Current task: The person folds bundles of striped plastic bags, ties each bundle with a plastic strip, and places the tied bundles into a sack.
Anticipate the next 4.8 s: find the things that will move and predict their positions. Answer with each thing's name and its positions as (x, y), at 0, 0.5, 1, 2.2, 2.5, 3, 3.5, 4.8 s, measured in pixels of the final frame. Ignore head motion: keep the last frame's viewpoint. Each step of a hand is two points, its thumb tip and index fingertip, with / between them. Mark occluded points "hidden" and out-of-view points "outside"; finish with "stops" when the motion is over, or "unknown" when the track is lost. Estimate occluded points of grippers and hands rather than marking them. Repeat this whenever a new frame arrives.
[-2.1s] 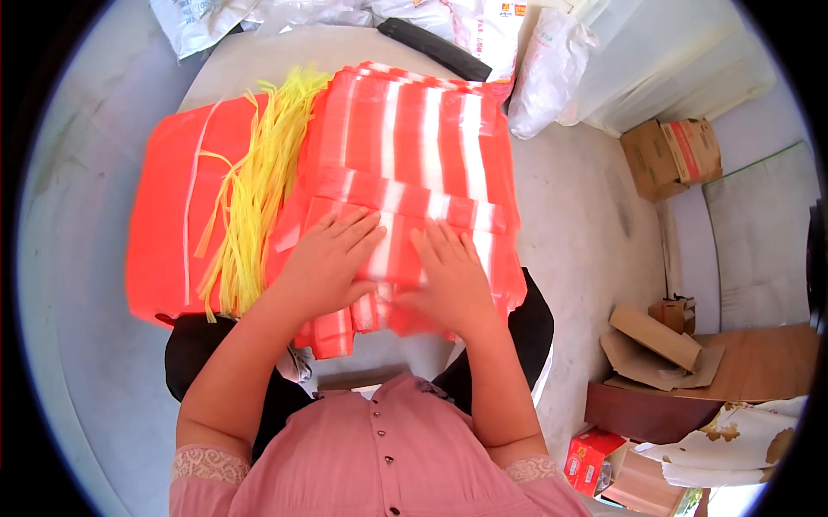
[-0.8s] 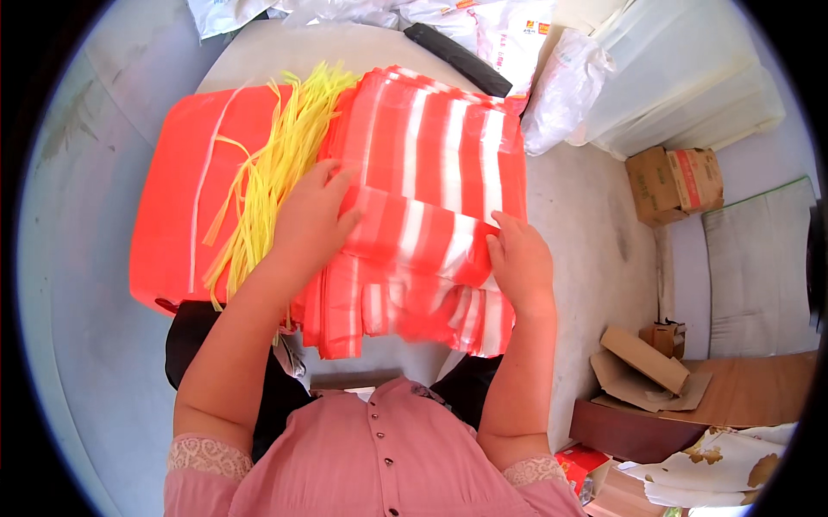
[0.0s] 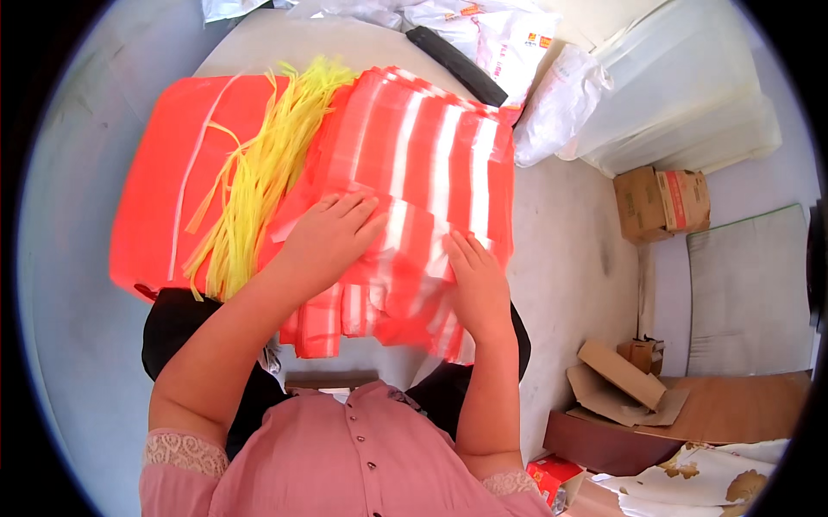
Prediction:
folded bundle of red-and-white striped plastic bags: (411, 240) (401, 230) (365, 241) (368, 244) (372, 245) (368, 249) (372, 247) (364, 244)
left hand: (353, 241)/(379, 216) (332, 257)/(344, 232) (324, 298)/(322, 239) (337, 301)/(361, 251) (341, 306)/(365, 259) (343, 302)/(363, 257) stops
right hand: (456, 279)/(444, 240) (494, 229)/(500, 206) (387, 270)/(386, 254) (382, 247)/(386, 245) (396, 218)/(398, 221) (367, 246)/(381, 200) (364, 234)/(382, 189) (396, 251)/(409, 215)

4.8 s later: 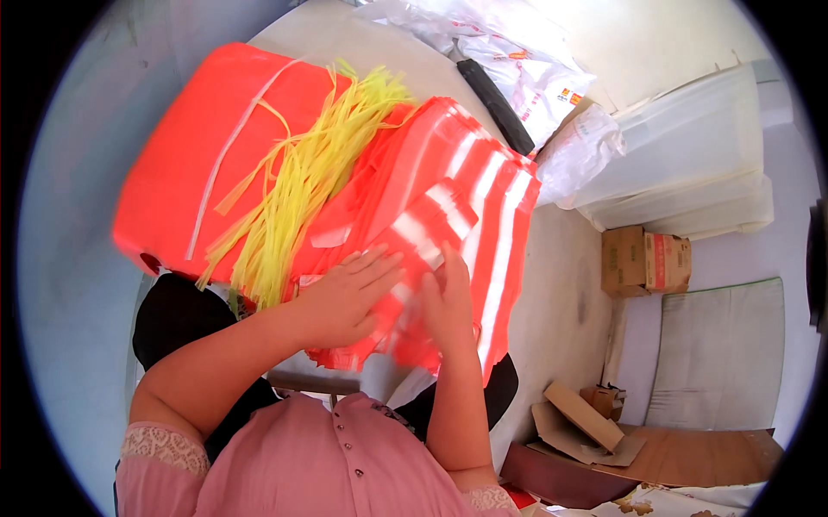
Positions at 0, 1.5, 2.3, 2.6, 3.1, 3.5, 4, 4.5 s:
folded bundle of red-and-white striped plastic bags: (399, 265) (406, 249) (403, 263) (417, 256) (430, 260) (418, 262) (418, 264) (411, 254)
yellow plastic tying strip: hidden hidden hidden hidden hidden (395, 214) (391, 235) (379, 230)
left hand: (368, 315)/(399, 272) (365, 285)/(370, 234) (379, 308)/(390, 256) (329, 225)/(327, 194) (264, 186)/(261, 176) (374, 273)/(384, 297) (406, 253)/(400, 231) (392, 261)/(390, 218)
right hand: (426, 277)/(443, 245) (394, 268)/(468, 229) (393, 278)/(460, 243) (411, 282)/(466, 246) (425, 282)/(463, 251) (424, 270)/(452, 251) (415, 277)/(459, 254) (434, 279)/(460, 241)

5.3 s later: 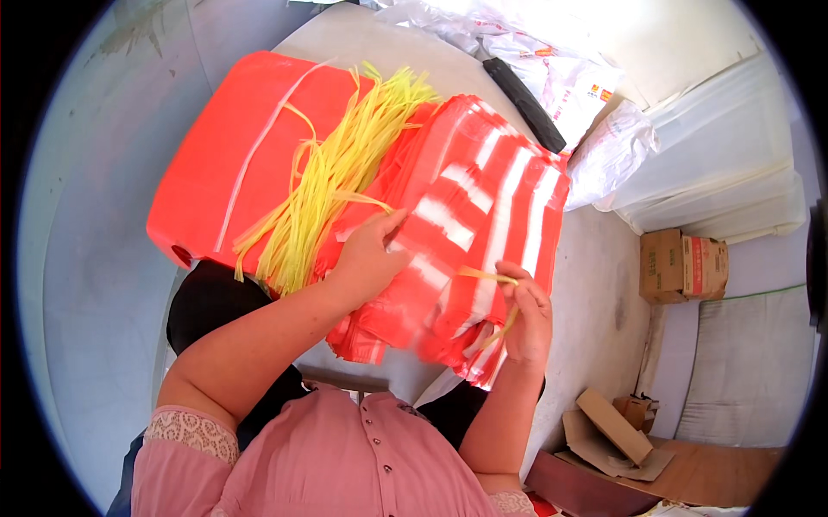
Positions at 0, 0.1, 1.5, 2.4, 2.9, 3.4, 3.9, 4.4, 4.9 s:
folded bundle of red-and-white striped plastic bags: (431, 252) (429, 252) (427, 247) (421, 250) (420, 251) stops
yellow plastic tying strip: (463, 271) (464, 269) (431, 244) (423, 248) (425, 248) (416, 247) (412, 245) (407, 243) (418, 240)
left hand: (404, 254)/(402, 210) (403, 254)/(401, 211) (408, 259)/(422, 243) (411, 248)/(408, 243) (406, 244)/(407, 238) (392, 237)/(381, 234) (390, 237)/(381, 233) (387, 242)/(377, 237) (412, 246)/(419, 228)
right hand: (511, 285)/(495, 286) (500, 274)/(483, 268) (410, 248)/(406, 238) (431, 257)/(429, 242) (424, 254)/(424, 251) (433, 257)/(435, 240) (427, 250)/(432, 248) (408, 248)/(410, 250) (412, 248)/(415, 244)

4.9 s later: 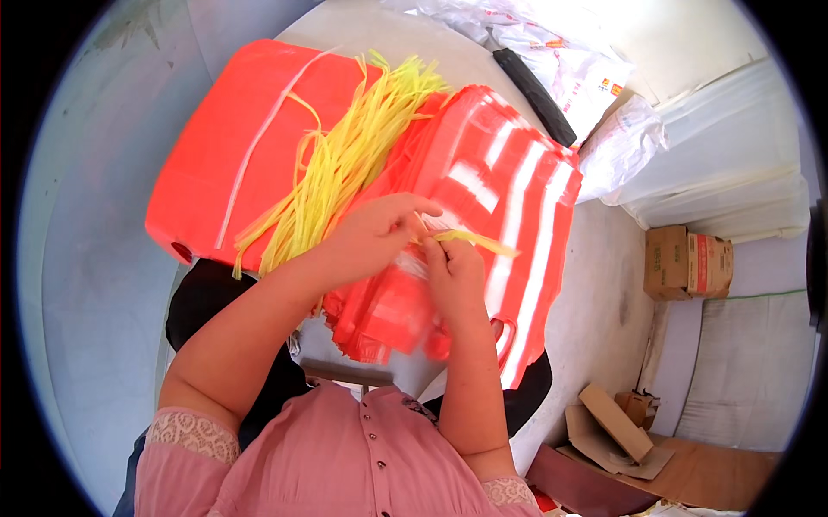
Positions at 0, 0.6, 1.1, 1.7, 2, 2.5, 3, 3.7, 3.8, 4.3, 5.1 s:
folded bundle of red-and-white striped plastic bags: (427, 248) (429, 249) (427, 249) (428, 252) (427, 253) (427, 252) (431, 253) (421, 275) (433, 276) (461, 279) (466, 280)
yellow plastic tying strip: (431, 237) (429, 243) (427, 241) (428, 243) (426, 248) (423, 247) (422, 250) (426, 267) (436, 271) (458, 271) (452, 264)
left hand: (425, 243)/(433, 224) (421, 243)/(413, 243) (413, 252)/(408, 243) (416, 240)/(413, 241) (417, 239)/(412, 242) (410, 231)/(406, 235) (399, 227)/(392, 224) (408, 237)/(428, 242) (419, 260)/(437, 248) (448, 280)/(452, 259) (432, 312)/(440, 293)
right hand: (424, 244)/(428, 240) (426, 255)/(427, 242) (426, 251)/(428, 229) (428, 247)/(436, 227) (426, 261)/(425, 245) (434, 265)/(435, 258) (449, 271)/(458, 252) (470, 271)/(493, 227) (481, 267)/(508, 234) (479, 287)/(519, 255) (451, 266)/(467, 235)

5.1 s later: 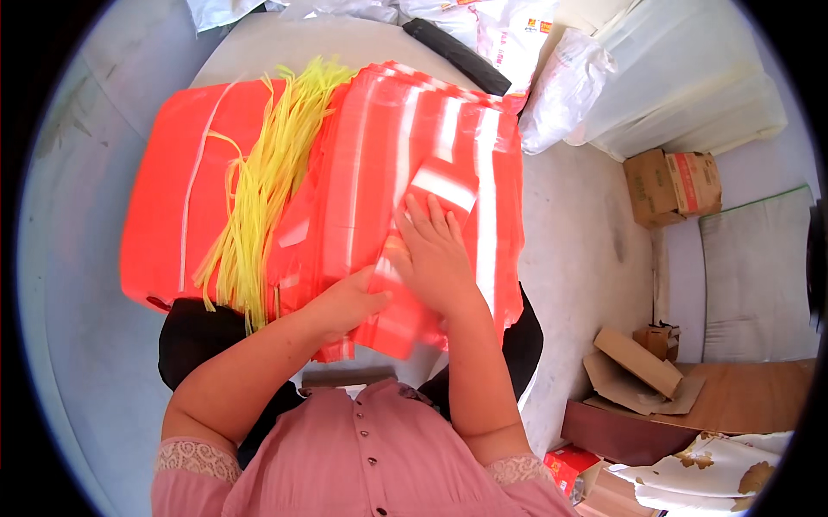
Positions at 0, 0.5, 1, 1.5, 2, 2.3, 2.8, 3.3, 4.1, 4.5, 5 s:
folded bundle of red-and-white striped plastic bags: (417, 256) (415, 255) (414, 251) (414, 254) (415, 253) (416, 255) (426, 254) (433, 253) (471, 284) (527, 370) (487, 397)
yellow plastic tying strip: (399, 244) (415, 253) (415, 246) (415, 250) (416, 249) (417, 250) (429, 249) (434, 249) (469, 282) (528, 367) (488, 397)
left hand: (392, 297)/(398, 276) (389, 293)/(398, 276) (390, 286)/(399, 273) (391, 289)/(400, 275) (395, 292)/(403, 276) (398, 294)/(407, 280) (402, 301)/(401, 273) (404, 311)/(401, 277) (431, 378)/(439, 367) (449, 391)/(451, 390) (451, 387)/(447, 392)
right hand: (395, 246)/(404, 211) (455, 209)/(455, 192) (439, 266)/(464, 240) (437, 280)/(459, 244) (446, 267)/(465, 243) (449, 262)/(468, 237) (442, 277)/(469, 247) (455, 278)/(464, 250) (481, 317)/(486, 278) (534, 393)/(543, 370) (494, 419)/(500, 398)

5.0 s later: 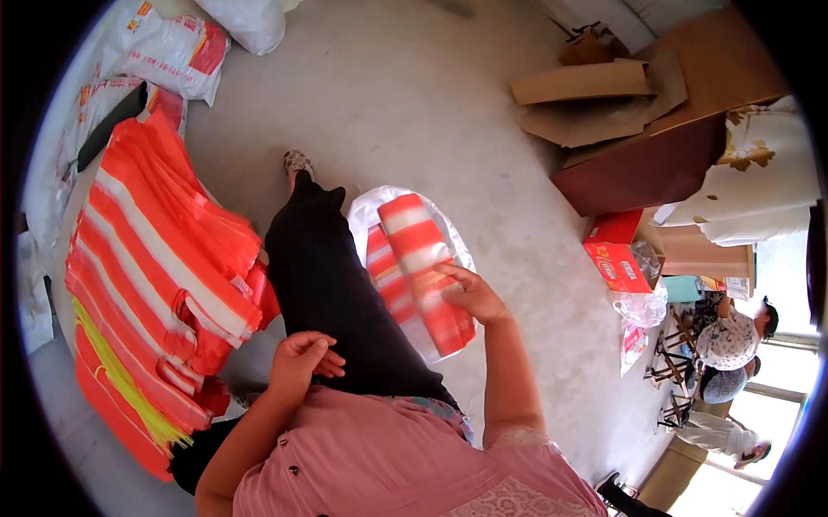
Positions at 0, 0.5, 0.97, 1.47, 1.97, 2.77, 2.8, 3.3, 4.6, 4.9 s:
folded bundle of red-and-white striped plastic bags: (427, 274) (412, 291) (403, 292) (397, 282) (396, 279) (405, 286) (405, 285) (420, 269) hidden hidden
yellow plastic tying strip: (428, 273) (413, 286) (401, 289) (392, 286) (389, 284) (395, 292) (395, 292) (422, 266) hidden hidden
left hand: (322, 338)/(330, 342) (317, 346)/(326, 351) (314, 349)/(322, 355) (320, 358)/(332, 364) (325, 367)/(338, 370) (336, 383)/(344, 381) (336, 382)/(344, 380) (343, 359)/(357, 364) (179, 363)/(152, 340) (205, 344)/(176, 324)
right hand: (444, 296)/(434, 268) (427, 302)/(414, 285) (414, 310)/(397, 295) (406, 292)/(389, 280) (398, 277)/(394, 263) (377, 267)/(380, 252) (378, 268)/(380, 253) (402, 306)/(398, 291) (198, 308)/(178, 306) (182, 298)/(185, 301)

